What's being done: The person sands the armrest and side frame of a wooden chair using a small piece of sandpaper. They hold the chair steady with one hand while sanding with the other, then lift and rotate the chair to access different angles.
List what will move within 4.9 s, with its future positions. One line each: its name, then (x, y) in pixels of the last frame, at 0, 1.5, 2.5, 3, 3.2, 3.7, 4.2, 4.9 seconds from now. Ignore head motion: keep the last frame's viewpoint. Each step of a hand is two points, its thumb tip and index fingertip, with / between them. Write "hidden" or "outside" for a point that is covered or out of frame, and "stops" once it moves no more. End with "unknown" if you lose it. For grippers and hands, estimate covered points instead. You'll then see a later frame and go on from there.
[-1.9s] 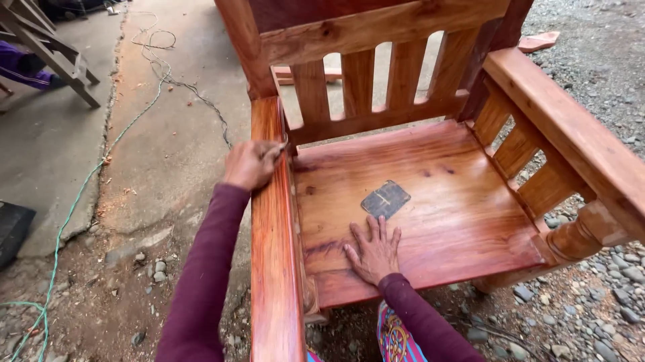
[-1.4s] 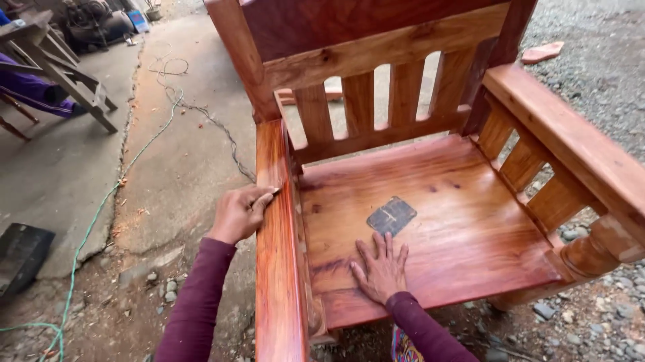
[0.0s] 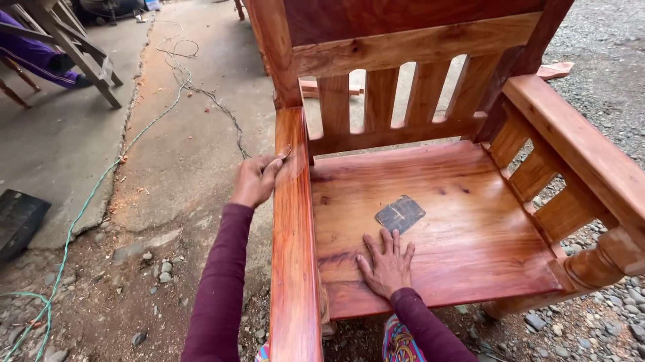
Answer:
small folded piece of sandpaper: (284, 155) (289, 183) (291, 174) (303, 154) (294, 173) (300, 175) (305, 150) (304, 167)
left hand: (277, 162)/(280, 161) (280, 188)/(279, 190) (289, 175)/(287, 175) (293, 160)/(295, 159) (289, 174)/(291, 168) (293, 178)/(297, 177) (294, 159)/(295, 158) (296, 172)/(299, 167)

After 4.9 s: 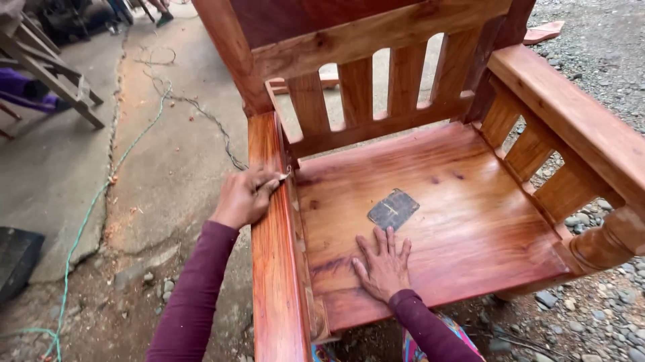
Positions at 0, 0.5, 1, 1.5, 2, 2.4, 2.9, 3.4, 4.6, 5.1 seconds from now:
small folded piece of sandpaper: (284, 176) (271, 180) (270, 156) (269, 153) (271, 170) (264, 176) (260, 194) (257, 176) (268, 121) (267, 127)
left hand: (276, 182)/(279, 176) (269, 186)/(272, 182) (265, 165)/(266, 167) (260, 163)/(262, 166) (265, 175)/(266, 175) (257, 177)/(264, 173) (255, 198)/(259, 193) (249, 174)/(254, 178) (257, 127)/(262, 124) (253, 136)/(259, 132)

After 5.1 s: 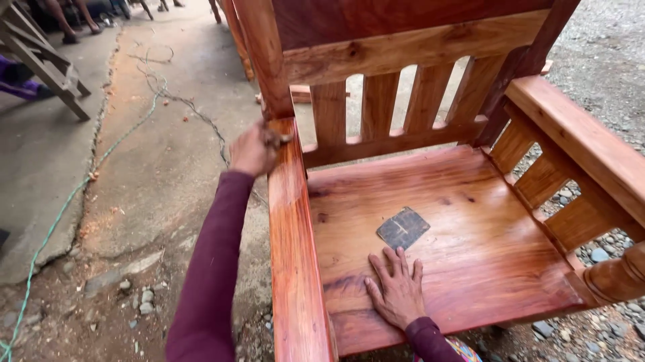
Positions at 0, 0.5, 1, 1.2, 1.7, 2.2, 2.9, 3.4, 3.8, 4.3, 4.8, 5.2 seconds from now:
small folded piece of sandpaper: (284, 138) (282, 151) (281, 144) (279, 144) (278, 158) (268, 156) (266, 157) (269, 162) (272, 178) (270, 169) (275, 132) (283, 135)
left hand: (269, 146)/(275, 143) (277, 157)/(277, 155) (275, 144)/(274, 143) (280, 144)/(277, 143) (274, 158)/(276, 158) (259, 163)/(270, 162) (255, 157)/(260, 161) (264, 160)/(267, 160) (261, 184)/(269, 179) (269, 168)/(269, 172) (267, 136)/(271, 130) (277, 136)/(273, 129)

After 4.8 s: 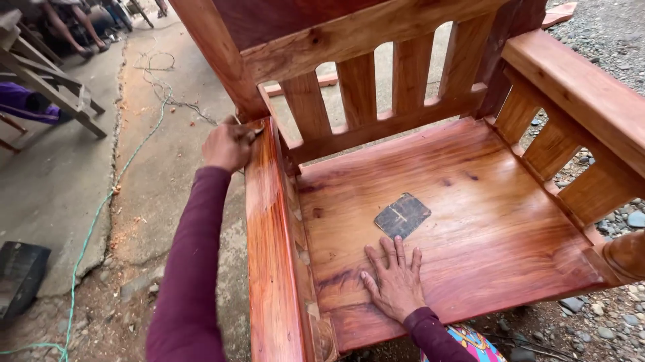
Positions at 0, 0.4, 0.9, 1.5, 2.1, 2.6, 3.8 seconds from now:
small folded piece of sandpaper: (258, 131) (268, 133) (276, 119) (287, 162) (281, 164) (277, 139) (281, 171)
left hand: (250, 136)/(254, 130) (261, 135)/(257, 128) (270, 121)/(271, 119) (280, 164)/(282, 161) (274, 168)/(276, 160) (270, 143)/(270, 141) (276, 178)/(274, 170)

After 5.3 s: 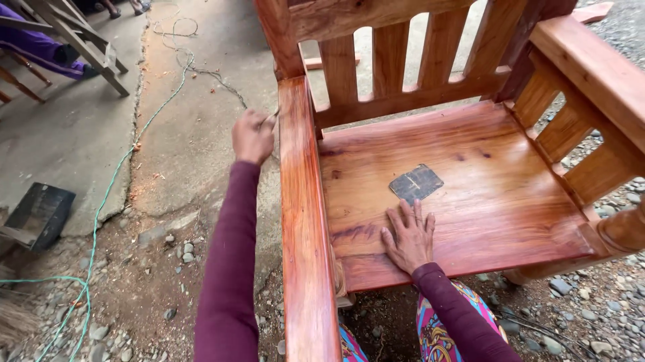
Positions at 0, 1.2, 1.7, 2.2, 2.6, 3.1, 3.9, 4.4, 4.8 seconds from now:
small folded piece of sandpaper: (275, 114) hidden (267, 257) (285, 249) (284, 257) (287, 192) (292, 340) (293, 346) (293, 335)
right hand: (384, 229)/(390, 210) (282, 113)/(288, 90) (279, 225)/(270, 179) (326, 345)/(313, 312) (324, 243)/(330, 206) (327, 245)/(333, 210) (333, 240)/(337, 206) stops

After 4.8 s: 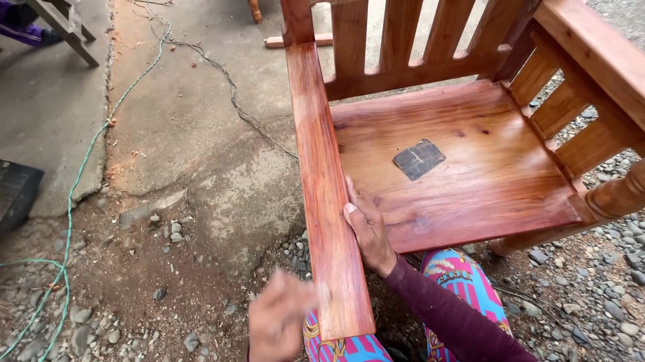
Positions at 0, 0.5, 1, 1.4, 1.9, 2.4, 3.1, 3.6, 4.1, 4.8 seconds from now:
small folded piece of sandpaper: (321, 293) (304, 192) (291, 118) (288, 106) (286, 103) (288, 133) (284, 121) (291, 135) (304, 196) (324, 269)
left hand: (305, 290)/(320, 284) (290, 204)/(303, 195) (283, 131)/(289, 134) (280, 120)/(287, 123) (279, 120)/(285, 121) (280, 141)/(287, 143) (278, 130)/(283, 127) (283, 146)/(288, 147) (294, 200)/(304, 195) (312, 279)/(326, 264)
right hand: (350, 208)/(349, 177) (346, 210)/(345, 179) (343, 210)/(341, 179) (339, 207)/(338, 178) (338, 205)/(336, 178) (337, 207)/(336, 178) (334, 210)/(336, 181) (337, 208)/(339, 178) (344, 211)/(345, 181) (354, 208)/(346, 181)

